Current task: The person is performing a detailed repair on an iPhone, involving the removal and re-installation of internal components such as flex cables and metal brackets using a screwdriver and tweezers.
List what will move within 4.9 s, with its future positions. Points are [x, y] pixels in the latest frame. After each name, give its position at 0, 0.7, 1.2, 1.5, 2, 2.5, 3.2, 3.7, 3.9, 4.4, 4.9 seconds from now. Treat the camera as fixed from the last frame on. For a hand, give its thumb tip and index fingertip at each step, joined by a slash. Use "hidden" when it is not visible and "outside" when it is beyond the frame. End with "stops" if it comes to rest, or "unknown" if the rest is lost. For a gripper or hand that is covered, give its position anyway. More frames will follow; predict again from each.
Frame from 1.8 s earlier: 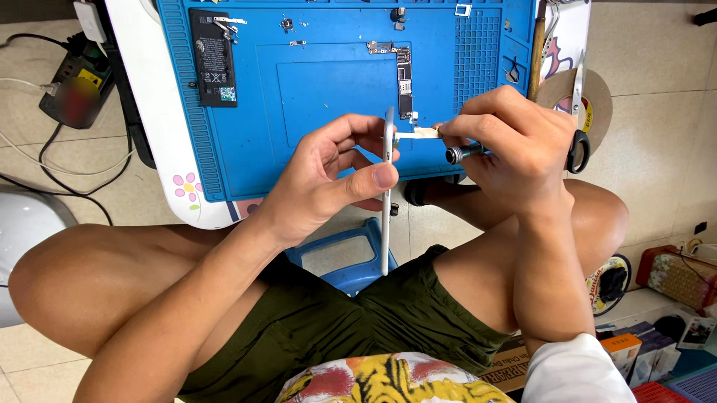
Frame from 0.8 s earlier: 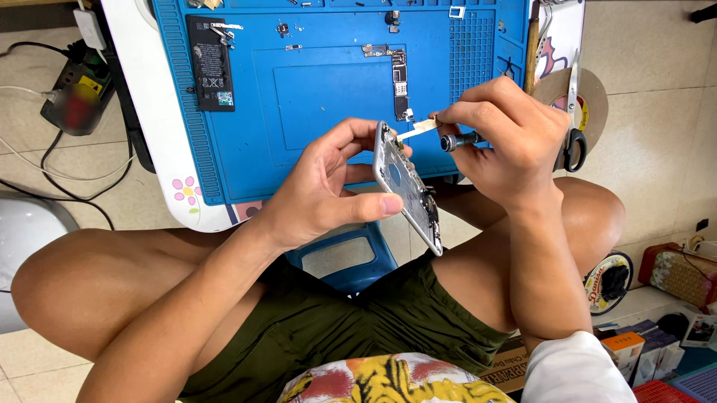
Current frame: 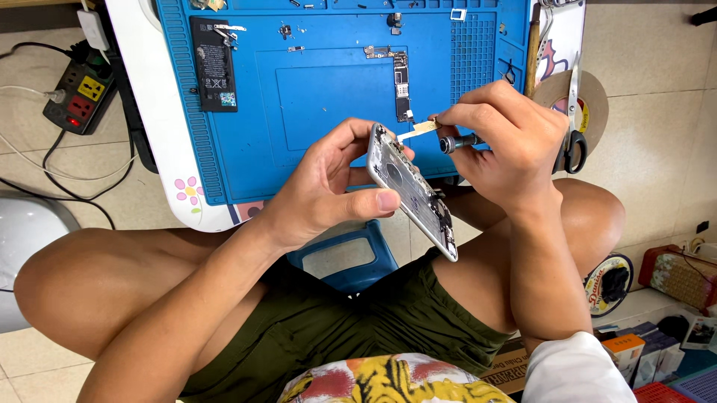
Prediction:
silver iPhone rear housing: [412, 191] [411, 192] [408, 191] [408, 192] [402, 181] [382, 174] [343, 163] [344, 159] [343, 158] [319, 133] [315, 125]
light blue precision screwdriver: [465, 141] [465, 142] [466, 142] [467, 142] [459, 154] [417, 180] [581, 34] [536, 39] [532, 39] [525, 66] [492, 80]
left hand: [394, 197]/[394, 148] [389, 190]/[396, 145] [390, 188]/[395, 143] [389, 187]/[396, 142] [385, 168]/[395, 126] [371, 135]/[397, 126] [336, 126]/[351, 138] [338, 123]/[341, 146] [338, 124]/[354, 132] [324, 123]/[309, 80] [327, 128]/[315, 90]
right hand: [464, 112]/[441, 117] [467, 113]/[443, 118] [468, 112]/[444, 117] [468, 111]/[443, 116] [454, 120]/[435, 124] [394, 143]/[380, 150] [608, 1]/[558, 20] [527, 20]/[517, 21] [522, 21]/[513, 24] [516, 43]/[502, 57] [483, 60]/[472, 68]

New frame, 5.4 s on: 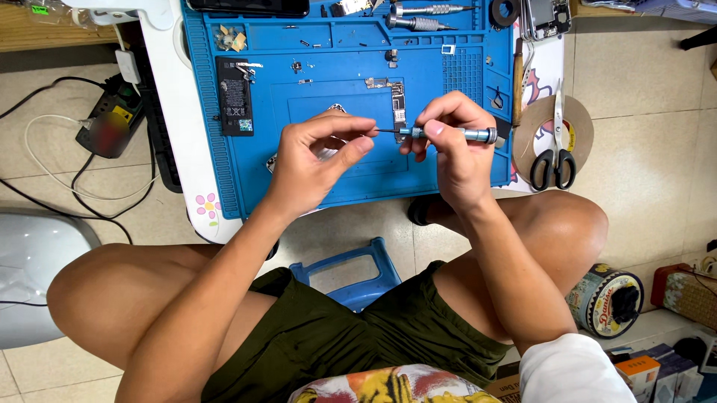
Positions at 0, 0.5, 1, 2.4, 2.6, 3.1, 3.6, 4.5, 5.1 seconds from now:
light blue precision screwdriver: [437, 133] [433, 137] [444, 138] [436, 135] [436, 131] [434, 126] [433, 123] [466, 101] [458, 102]
left hand: [375, 143]/[377, 126] [375, 138]/[376, 133] [376, 151]/[374, 146] [374, 153]/[373, 153] [374, 152]/[372, 156] [372, 150]/[372, 154] [370, 148]/[369, 152] [337, 147]/[322, 120] [344, 177]/[333, 121]
right hand: [428, 122]/[420, 122] [420, 129]/[414, 128] [436, 120]/[423, 135] [421, 127]/[461, 98] [421, 124]/[470, 83] [426, 122]/[481, 90] [428, 122]/[484, 99] [451, 100]/[536, 73] [445, 100]/[515, 69]

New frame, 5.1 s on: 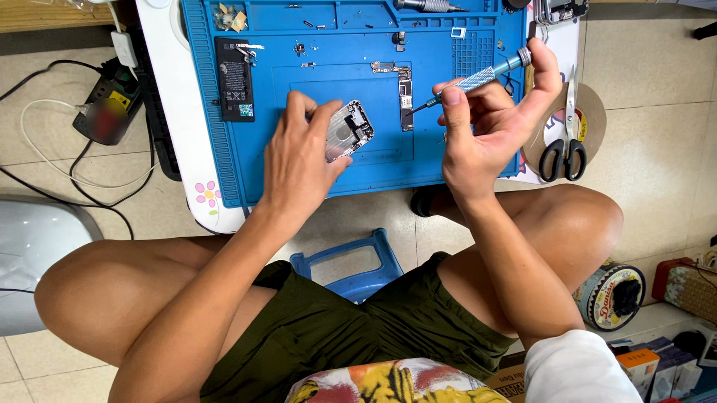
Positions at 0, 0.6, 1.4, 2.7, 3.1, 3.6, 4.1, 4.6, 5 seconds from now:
light blue precision screwdriver: [469, 84] [408, 117] [385, 121] [374, 127] [371, 127] [363, 124] [358, 123] [353, 121] [349, 120]
left hand: [347, 165]/[336, 105] [342, 159]/[354, 112] [356, 152]/[352, 113] [350, 146]/[347, 118] [350, 147]/[348, 120] [351, 146]/[347, 120] [350, 143]/[347, 120] [351, 146]/[344, 123] [352, 145]/[340, 127]
right hand: [455, 83]/[532, 49] [391, 131]/[436, 91] [370, 137]/[402, 100] [364, 136]/[387, 108] [375, 131]/[379, 109] [361, 128]/[369, 108] [356, 122]/[364, 114] [361, 120]/[351, 101] [356, 121]/[350, 107]

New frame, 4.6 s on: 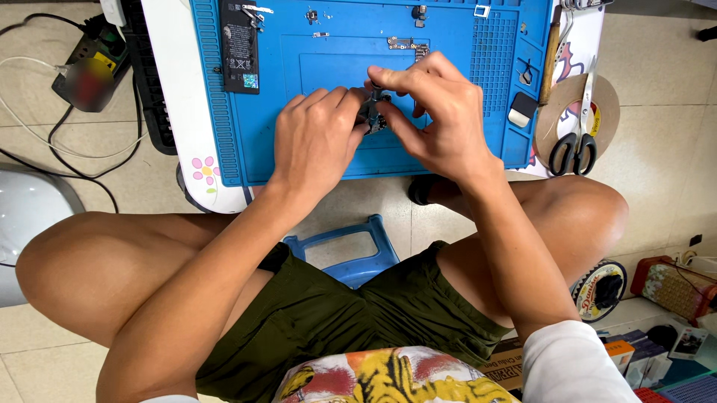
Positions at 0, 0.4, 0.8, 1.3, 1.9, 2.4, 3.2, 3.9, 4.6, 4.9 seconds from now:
light blue precision screwdriver: [373, 97] [370, 97] [374, 95] [378, 96] [377, 92] [393, 89] [382, 100] [376, 97] [375, 93] [376, 89]
right hand: [381, 97]/[375, 75] [376, 97]/[372, 81] [377, 97]/[374, 75] [373, 103]/[380, 82] [368, 95]/[381, 77] [380, 91]/[407, 86] [377, 104]/[393, 94] [378, 102]/[372, 73] [374, 98]/[372, 68] [379, 99]/[369, 62]

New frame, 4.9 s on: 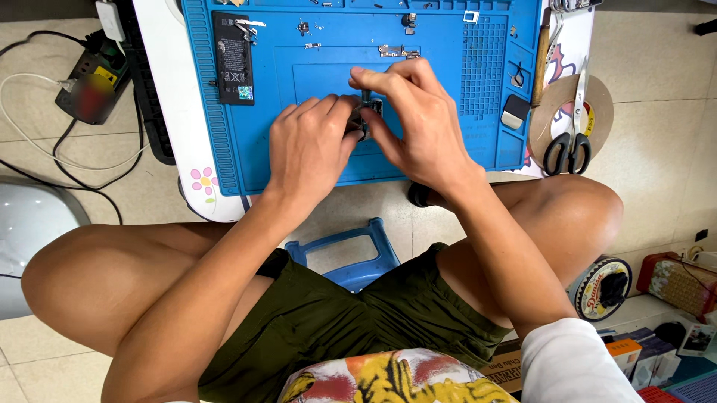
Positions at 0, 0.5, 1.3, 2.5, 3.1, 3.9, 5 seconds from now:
light blue precision screwdriver: [365, 97] [366, 98] [371, 95] [388, 91] [377, 88] [378, 97] [372, 100]
right hand: [369, 107]/[357, 72] [368, 110]/[358, 74] [360, 105]/[363, 71] [373, 94]/[390, 65] [373, 101]/[373, 63] [361, 97]/[377, 76] [366, 107]/[370, 78]

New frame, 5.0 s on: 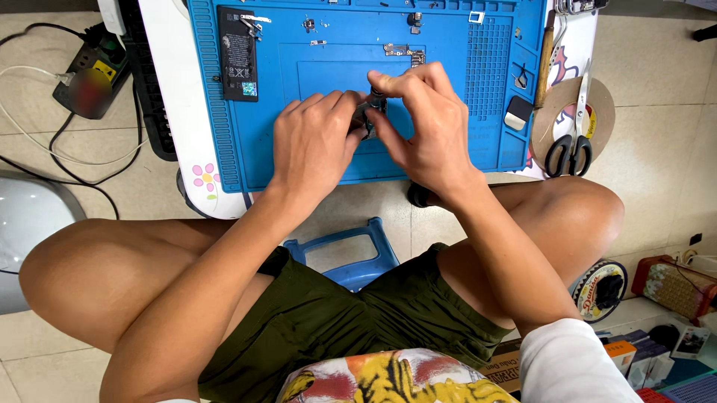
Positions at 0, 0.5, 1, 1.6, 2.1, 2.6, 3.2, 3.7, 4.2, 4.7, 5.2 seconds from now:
light blue precision screwdriver: [376, 98] [422, 88] [584, 5] [535, 41] [526, 38] stops
left hand: [360, 128]/[356, 106] [361, 131]/[359, 100] [360, 125]/[354, 96] [358, 121]/[352, 86] [357, 124]/[354, 86] [360, 129]/[356, 93] [370, 133]/[363, 98] [372, 131]/[364, 102] [373, 134]/[366, 97] [373, 133]/[364, 105] [366, 128]/[366, 109]
right hand: [371, 106]/[376, 76] [412, 80]/[442, 61] [594, 19]/[599, 36] [534, 45]/[544, 45] [586, 51]/[577, 51] [564, 48]/[556, 64] [569, 52]/[560, 61] [574, 44]/[579, 58] [550, 45]/[555, 55] [560, 46]/[558, 45] [557, 42]/[551, 41]

